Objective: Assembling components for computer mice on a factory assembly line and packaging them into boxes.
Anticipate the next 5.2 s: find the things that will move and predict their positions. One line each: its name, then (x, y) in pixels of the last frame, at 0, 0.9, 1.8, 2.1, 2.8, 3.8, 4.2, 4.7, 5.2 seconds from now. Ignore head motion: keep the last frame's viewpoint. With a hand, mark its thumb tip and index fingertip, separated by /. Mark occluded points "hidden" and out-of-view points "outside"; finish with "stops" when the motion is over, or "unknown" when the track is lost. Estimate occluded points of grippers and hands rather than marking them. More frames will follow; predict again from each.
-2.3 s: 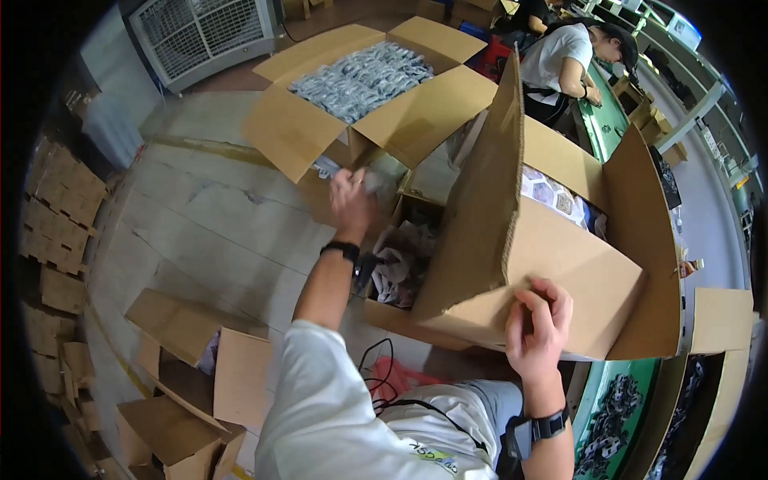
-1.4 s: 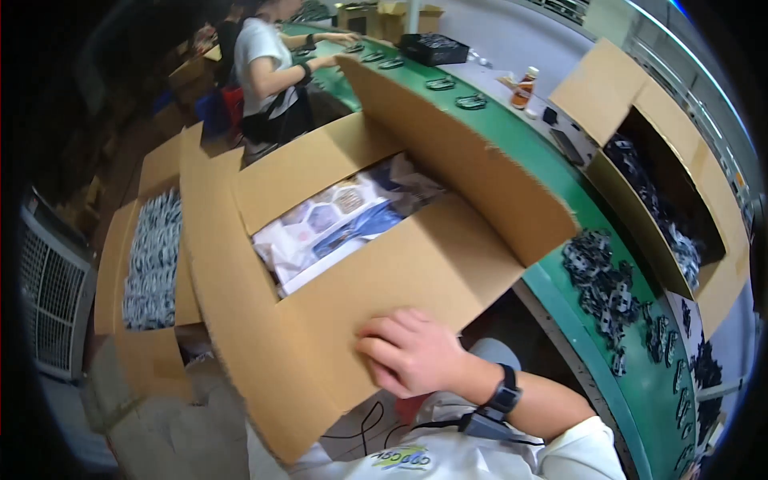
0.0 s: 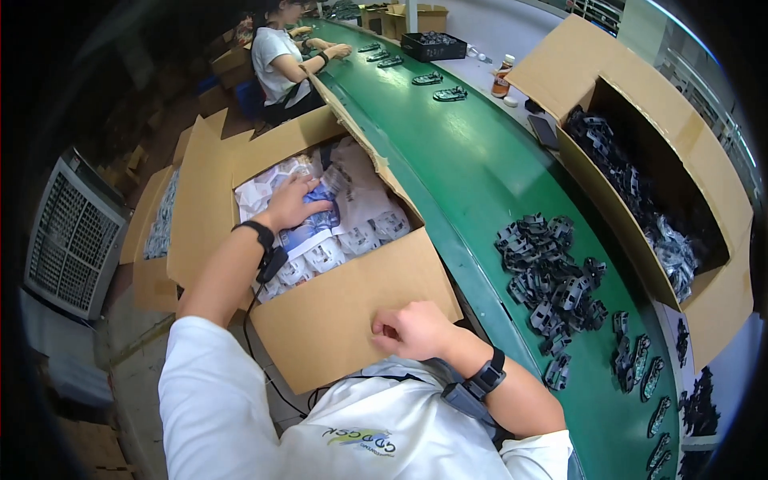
cardboard box of white mouse shells: (324, 234) (292, 229) (283, 229) (292, 211) (323, 223) (301, 216) (282, 219) (300, 216) (294, 211)
printed packing paper sheet: (306, 204) (357, 318) hidden hidden hidden hidden hidden hidden hidden
left hand: (327, 211)/(315, 179) (421, 341)/(378, 279) (266, 230)/(272, 214) (311, 236)/(322, 212) (316, 329)/(352, 281) (304, 320)/(275, 271) (270, 338)/(241, 327) (236, 344)/(215, 336) (235, 344)/(212, 338)
right hand: (378, 341)/(383, 333) (415, 345)/(375, 294) (371, 325)/(353, 298) (367, 333)/(350, 304) (562, 363)/(578, 345) (387, 221)/(417, 178) (387, 172)/(379, 181) (369, 219)/(354, 218) (362, 206)/(410, 158)

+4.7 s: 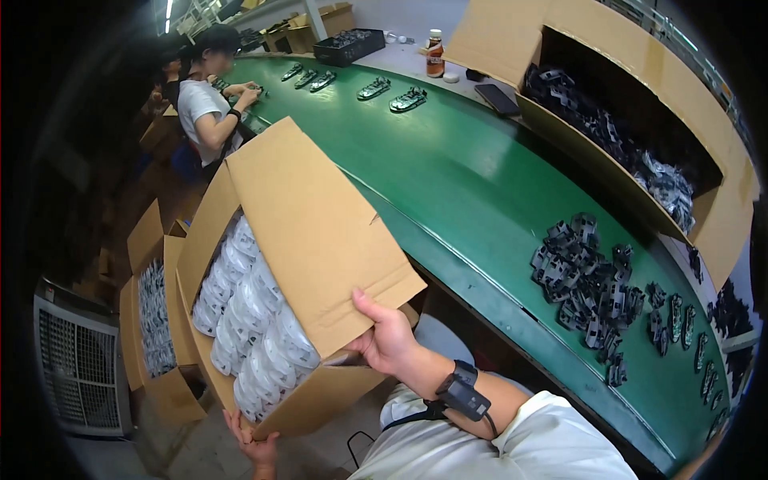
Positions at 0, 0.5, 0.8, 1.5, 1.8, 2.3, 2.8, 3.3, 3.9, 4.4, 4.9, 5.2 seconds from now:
cardboard box of white mouse shells: (282, 300) (274, 301) (268, 307) (290, 307) (299, 292) (298, 285) (290, 279) (310, 256) (359, 269) (393, 277) (355, 231) (328, 226)
pile of black plastic parts: (588, 286) (588, 286) (588, 286) (588, 286) (588, 286) (588, 286) (588, 286) (588, 286) (588, 286) (588, 286) (611, 294) (596, 275)
left hand: (277, 435)/(254, 433) (277, 435)/(253, 436) (277, 435)/(254, 437) (256, 377)/(229, 355) (274, 393)/(247, 362) (301, 378)/(251, 359) (292, 361)/(244, 346) (343, 317)/(347, 263) (338, 288)/(356, 253) (354, 277)/(361, 242) (384, 281)/(402, 263) (543, 324)/(587, 274)
right hand: (357, 286)/(338, 283) (345, 279)/(376, 206) (286, 305)/(300, 255) (350, 381)/(316, 346) (362, 370)/(347, 318) (355, 340)/(371, 282) (361, 328)/(361, 280) (535, 433)/(529, 434) (523, 446)/(517, 447) (639, 380)/(666, 367) (620, 305)/(636, 292) (590, 261)/(608, 255)

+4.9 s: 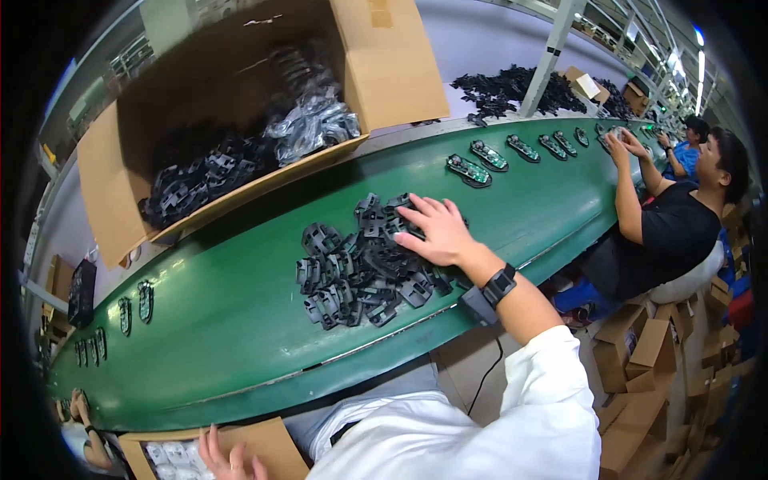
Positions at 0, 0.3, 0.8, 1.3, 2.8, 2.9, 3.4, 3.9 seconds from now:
cardboard box of white mouse shells: (204, 458) (212, 477) stops
pile of black plastic parts: (370, 264) (336, 277) (323, 285) (192, 352) (187, 348) stops
small bunch of black plastic parts: hidden hidden (315, 232) (315, 232) (216, 305) (185, 323) stops
left hand: (257, 456)/(245, 438) (355, 356)/(328, 290) (361, 348)/(346, 278) (204, 387)/(191, 345) (132, 466)/(172, 455) (132, 467)/(199, 408) (119, 454)/(150, 376) (118, 464)/(123, 372)
right hand: (400, 240)/(405, 207) (334, 256)/(347, 224) (373, 337)/(335, 271) (213, 393)/(182, 335) (225, 306)/(211, 266) (230, 265)/(231, 232) (275, 251)/(276, 219) (277, 247)/(276, 217)

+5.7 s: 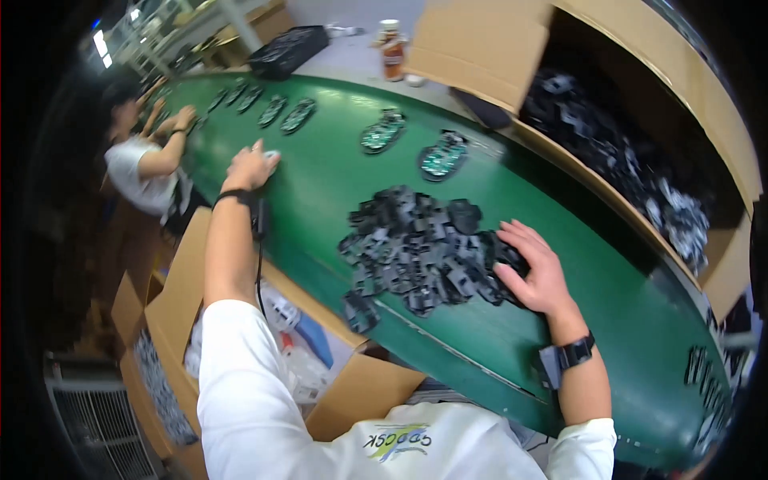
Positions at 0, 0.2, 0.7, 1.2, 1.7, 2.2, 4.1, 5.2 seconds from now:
pile of black plastic parts: (422, 250) (438, 247) (431, 248) (430, 248) (438, 249) stops
stack of white mouse shells: hidden hidden (275, 302) (268, 299) (270, 219) (274, 178) stops
stack of white mouse shells: hidden hidden hidden hidden hidden hidden (227, 265) (205, 155)
left hand: (280, 152)/(258, 138) (295, 125)/(264, 95) (277, 323)/(285, 288) (279, 309)/(283, 290) (286, 225)/(267, 186) (267, 228)/(249, 233) (249, 272)/(211, 253) (196, 159)/(196, 138)
right hand: (500, 268)/(503, 234) (512, 264)/(517, 234) (516, 267)/(518, 239) (517, 266)/(519, 239) (522, 266)/(524, 242) (528, 265)/(528, 243) (530, 272)/(529, 249) (533, 277)/(535, 257)

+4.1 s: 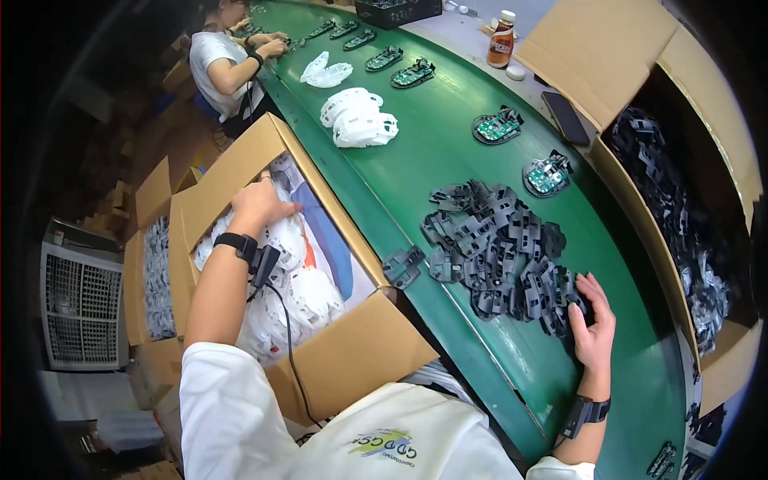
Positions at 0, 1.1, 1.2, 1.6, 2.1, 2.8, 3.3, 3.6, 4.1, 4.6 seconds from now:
pile of black plastic parts: (494, 254) (499, 260) (493, 261) (503, 263) (495, 261) (503, 266) (504, 269) (501, 268) (501, 275) (509, 274)
stack of white mouse shells: (274, 198) (287, 80) (301, 77) (278, 87) stops
stack of white mouse shells: hidden hidden hidden (276, 225) (275, 226) (296, 71) stops
stack of white mouse shells: hidden hidden hidden hidden hidden (247, 241) (252, 254) (254, 219) (307, 53) (305, 52)
left hand: (296, 212)/(259, 181) (277, 82)/(282, 61) (305, 79)/(292, 62) (279, 221)/(286, 183) (267, 249)/(287, 220) (279, 114)/(272, 93) (239, 263)/(262, 246) (246, 237)/(258, 208) (308, 56)/(284, 33) (235, 181)/(225, 177)
right hand: (571, 308)/(578, 286) (573, 313)/(579, 295) (571, 310)/(577, 293) (581, 314)/(582, 300) (575, 312)/(577, 298) (581, 316)/(583, 302) (583, 317)/(584, 303) (583, 320)/(584, 306) (580, 326)/(585, 314) (587, 324)/(588, 313)

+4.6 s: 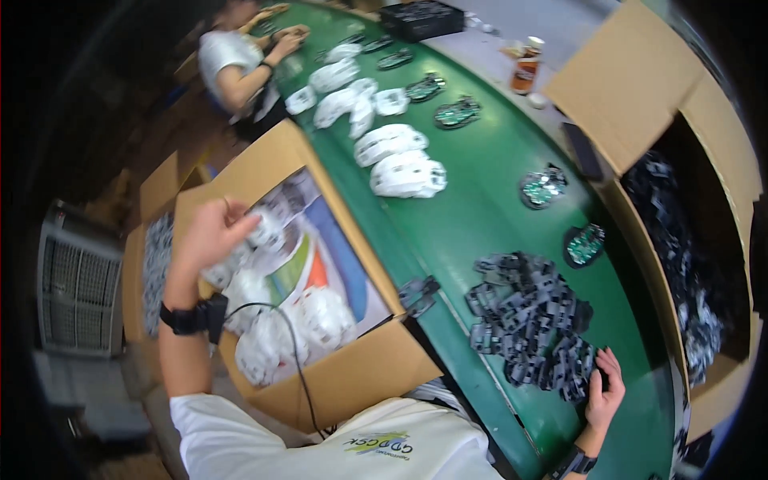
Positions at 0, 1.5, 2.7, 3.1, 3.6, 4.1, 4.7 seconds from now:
pile of black plastic parts: (528, 322) (525, 325) (530, 327) (533, 332) (527, 322) (530, 323) (525, 301)
stack of white mouse shells: (390, 143) (368, 100) (349, 105) stops
stack of white mouse shells: (408, 175) (383, 119) (362, 119) stops
stack of white mouse shells: (324, 316) (324, 316) (386, 173) (382, 133) (368, 143) stops
stack of white mouse shells: hidden hidden (279, 313) (279, 313) (271, 328) (396, 174) (388, 167)
left hand: (255, 217)/(242, 208) (374, 138)/(409, 122) (388, 193)/(382, 153) (385, 153)/(376, 112) (270, 339)/(303, 307) (397, 197)/(388, 151) (252, 208)/(227, 207)
right hand: (595, 372)/(596, 362) (594, 373)/(596, 361) (598, 376)/(600, 365) (599, 376)/(600, 366) (529, 384)/(583, 331) (525, 386)/(586, 335) (527, 363)/(574, 313)

